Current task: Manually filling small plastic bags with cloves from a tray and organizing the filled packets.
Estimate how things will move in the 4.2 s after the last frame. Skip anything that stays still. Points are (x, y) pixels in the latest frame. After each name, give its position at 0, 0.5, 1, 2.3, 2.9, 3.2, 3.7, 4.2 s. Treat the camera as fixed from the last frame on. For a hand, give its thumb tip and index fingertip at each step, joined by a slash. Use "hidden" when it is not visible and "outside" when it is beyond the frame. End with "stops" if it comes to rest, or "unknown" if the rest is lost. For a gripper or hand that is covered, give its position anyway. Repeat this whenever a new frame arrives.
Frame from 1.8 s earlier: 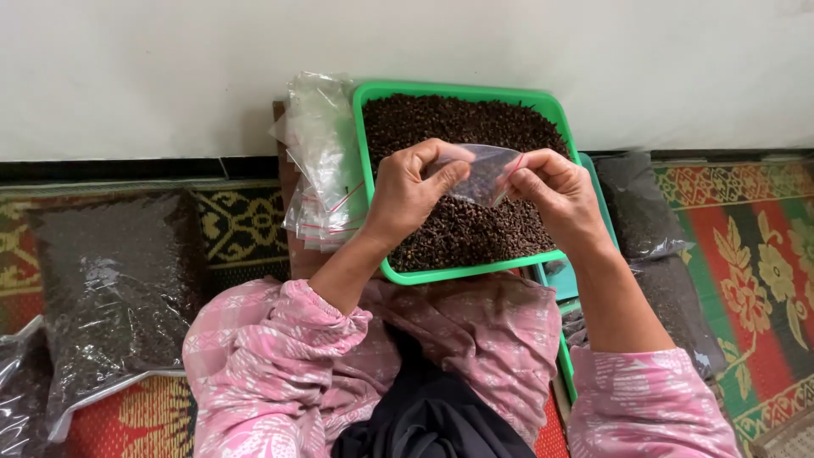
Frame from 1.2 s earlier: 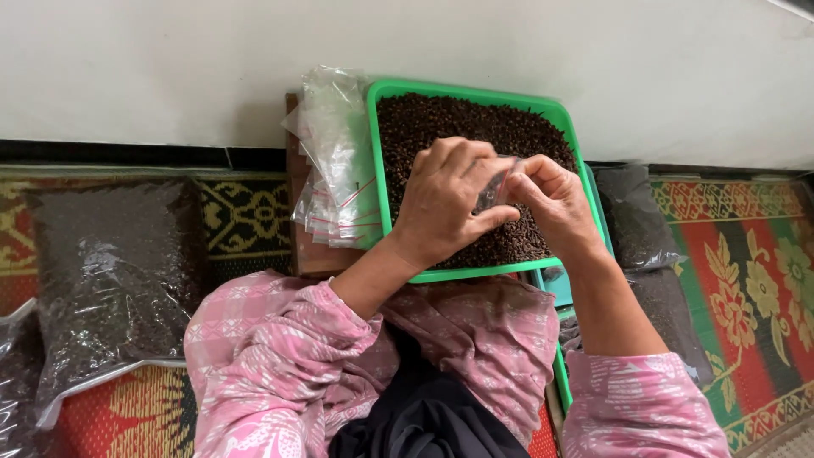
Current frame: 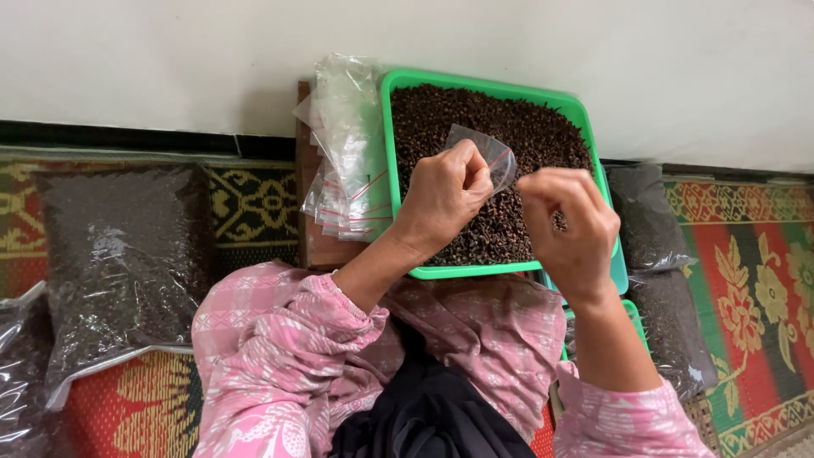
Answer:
small clear zip bag with red seal line: (483, 155) (488, 156) (524, 166) (499, 175) (490, 162) stops
left hand: (482, 170)/(477, 179) (504, 175)/(501, 179) (498, 154)/(493, 149) (509, 195)/(496, 140) (499, 178)/(486, 136) (497, 182)/(483, 136) (493, 182)/(482, 139) (503, 180)/(480, 142)
right hand: (528, 185)/(523, 181) (497, 202)/(513, 171) (532, 182)/(531, 170) (488, 200)/(489, 180) (552, 249)/(565, 185) (522, 233)/(539, 175) (499, 189)/(505, 151) (513, 171)/(505, 147)

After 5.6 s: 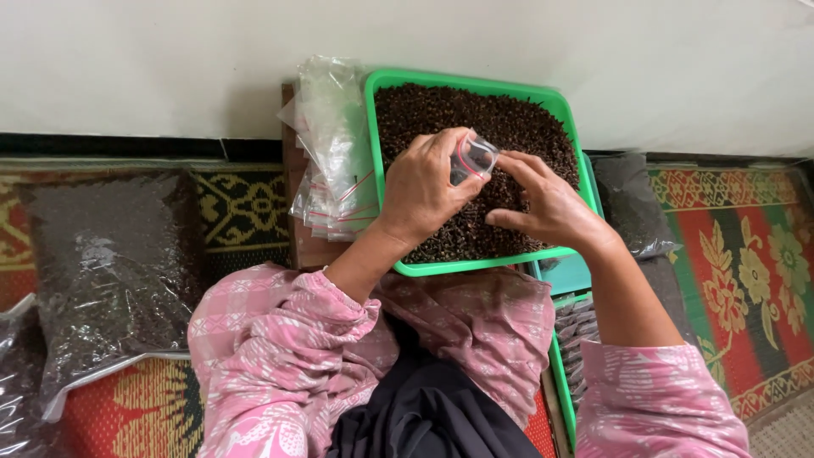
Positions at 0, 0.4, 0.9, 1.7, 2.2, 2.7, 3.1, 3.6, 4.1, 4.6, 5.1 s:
small clear zip bag with red seal line: (472, 158) (488, 167) (484, 151) (473, 156) (473, 157) (476, 153) (478, 153) (455, 136) (477, 145) (481, 144) (473, 147)
left hand: (482, 177)/(470, 134) (498, 181)/(483, 141) (492, 171)/(480, 138) (491, 170)/(471, 132) (492, 173)/(472, 133) (487, 167)/(473, 132) (493, 172)/(476, 140) (478, 152)/(455, 117) (493, 163)/(476, 129) (488, 168)/(474, 141) (488, 170)/(471, 130)
right hand: (486, 220)/(492, 158) (500, 183)/(503, 164) (505, 150)/(498, 129) (518, 236)/(527, 179) (486, 199)/(499, 149) (517, 156)/(515, 121) (504, 148)/(492, 119) (448, 194)/(455, 150) (511, 174)/(509, 157) (501, 143)/(493, 122) (522, 232)/(535, 178)

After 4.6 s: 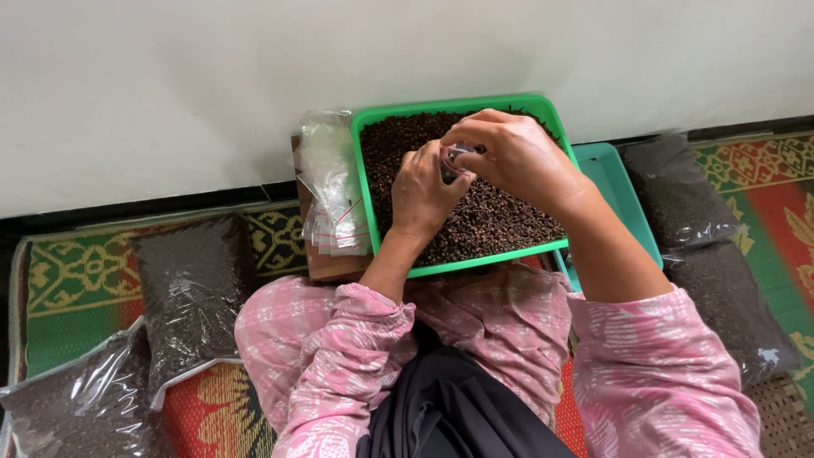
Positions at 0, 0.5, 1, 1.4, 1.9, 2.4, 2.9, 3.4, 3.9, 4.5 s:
small clear zip bag with red seal line: (454, 160) (445, 164) (446, 164) (447, 162) (443, 160) (447, 135) (458, 144) (458, 151) (460, 160) (479, 179)
left hand: (465, 180)/(447, 159) (464, 182)/(441, 150) (464, 181)/(443, 150) (464, 179)/(444, 149) (469, 165)/(443, 148) (470, 175)/(474, 144) (474, 170)/(474, 142) (468, 161)/(482, 148) (480, 184)/(480, 154) (484, 163)/(484, 158)
right hand: (455, 159)/(444, 143) (515, 234)/(525, 182) (469, 204)/(476, 158) (482, 161)/(475, 142) (452, 167)/(453, 153) (487, 128)/(493, 128) (482, 155)/(485, 134) (480, 139)/(477, 132) (490, 154)/(488, 143) (488, 171)/(492, 138)

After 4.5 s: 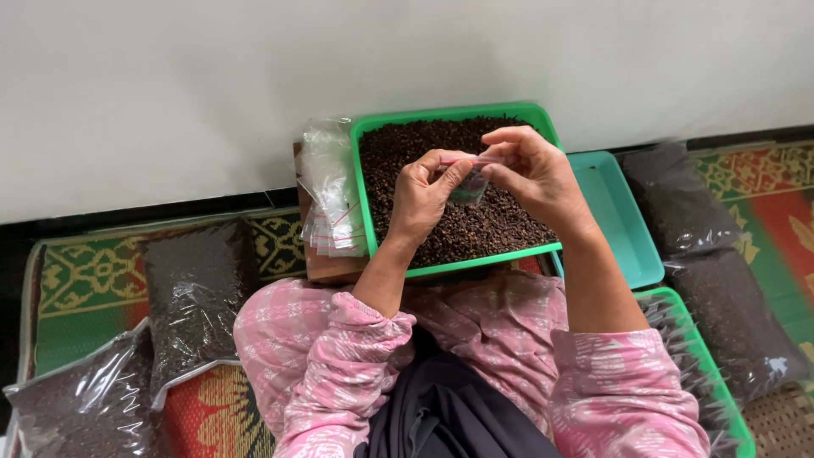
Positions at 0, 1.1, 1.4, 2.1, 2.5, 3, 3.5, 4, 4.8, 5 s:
small clear zip bag with red seal line: (468, 178) (596, 270) (578, 280) stops
left hand: (474, 164)/(475, 159) (469, 237)/(478, 225) (464, 237)/(475, 225) (459, 237)/(472, 229) (453, 238)/(474, 229) (449, 242)/(471, 231) (452, 241)/(471, 231) (454, 241)/(475, 231) (419, 246)/(437, 229) (308, 229)/(306, 229)
right hand: (479, 171)/(482, 140) (614, 270)/(612, 267) (592, 279)/(589, 277) (567, 290)/(576, 277) (589, 271)/(598, 254) (594, 231)/(591, 237) (567, 192)/(559, 213) (568, 159)/(561, 172) (577, 207)/(577, 188) (558, 205)/(556, 191)

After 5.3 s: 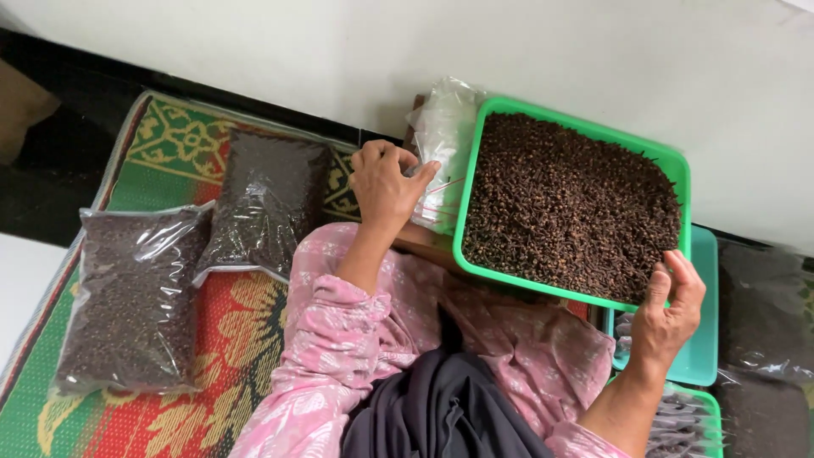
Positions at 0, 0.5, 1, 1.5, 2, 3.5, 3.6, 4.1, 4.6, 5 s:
small clear zip bag with red seal line: (425, 186) (428, 181) (556, 172) (573, 209) (565, 219) (559, 226) (560, 223) (562, 220) (562, 226) (586, 239)
left hand: (435, 167)/(413, 168) (422, 167)/(414, 171) (537, 191)/(535, 185) (574, 204)/(565, 198) (568, 214)/(568, 186) (571, 219)/(567, 218) (571, 221)/(561, 220) (570, 203)/(550, 225) (568, 206)/(553, 233) (583, 245)/(564, 175)
right hand: (662, 270)/(668, 255) (654, 273)/(662, 256) (575, 239)/(594, 200) (585, 226)/(590, 214) (586, 227)/(582, 218) (580, 231)/(576, 223) (593, 229)/(578, 223) (591, 243)/(591, 224) (559, 239)/(570, 234) (615, 234)/(613, 233)

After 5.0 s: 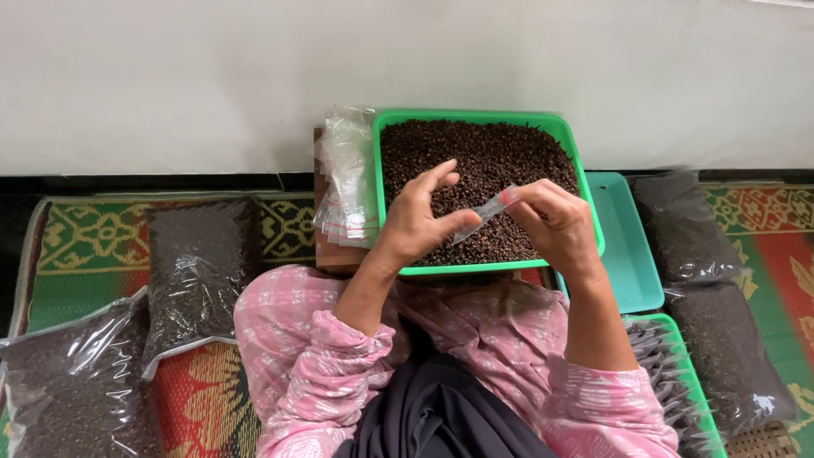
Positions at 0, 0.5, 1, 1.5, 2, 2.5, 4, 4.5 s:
small clear zip bag with red seal line: (485, 212) (469, 206) (500, 191) (493, 196) (481, 214) (483, 206) (453, 179) (464, 178)
left hand: (482, 219)/(453, 163) (496, 223)/(475, 202) (453, 184)/(459, 188) (463, 188)/(461, 199) (501, 248)/(503, 186) (499, 227)/(480, 202) (483, 191)/(457, 165) (489, 183)/(466, 182)
right hand: (506, 201)/(503, 200) (476, 223)/(466, 219) (503, 205)/(504, 208) (501, 224)/(500, 223) (484, 237)/(491, 234) (493, 217)/(488, 217) (528, 188)/(535, 140) (485, 182)/(477, 177)

